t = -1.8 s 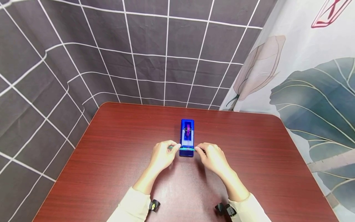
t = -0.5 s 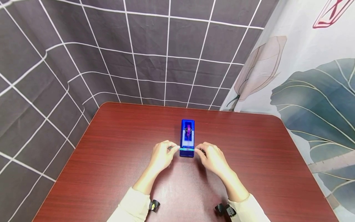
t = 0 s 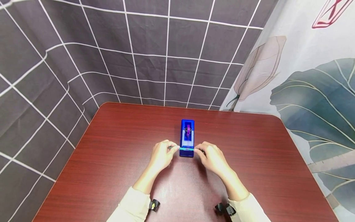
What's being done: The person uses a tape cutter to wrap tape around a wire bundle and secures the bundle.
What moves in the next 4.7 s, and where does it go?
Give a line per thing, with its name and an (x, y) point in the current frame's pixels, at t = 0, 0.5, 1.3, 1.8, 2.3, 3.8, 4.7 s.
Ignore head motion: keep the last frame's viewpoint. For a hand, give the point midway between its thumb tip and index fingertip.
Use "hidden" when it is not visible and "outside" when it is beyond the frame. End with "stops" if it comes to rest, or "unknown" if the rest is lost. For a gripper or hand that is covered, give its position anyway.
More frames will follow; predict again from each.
teal wire bundle: (186, 149) (186, 149) (185, 150) (185, 153) (184, 159) stops
left hand: (180, 147) (181, 148) (181, 150) (181, 153) (180, 159) (175, 156) (175, 158)
right hand: (197, 152) (197, 152) (192, 153) (193, 156) (192, 162) (198, 161) (196, 162)

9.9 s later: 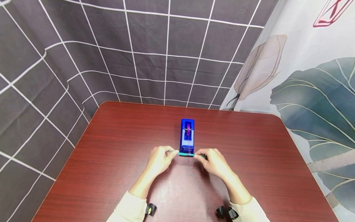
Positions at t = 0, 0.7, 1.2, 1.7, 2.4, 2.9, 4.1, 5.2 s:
left hand: (179, 153) (179, 152) (179, 149) (177, 151) (178, 150) (178, 150) (179, 152) (190, 144)

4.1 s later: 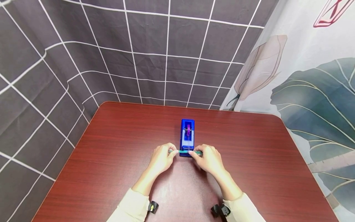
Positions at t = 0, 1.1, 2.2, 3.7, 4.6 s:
left hand: (179, 152) (190, 144) (190, 145) (189, 144) (188, 157)

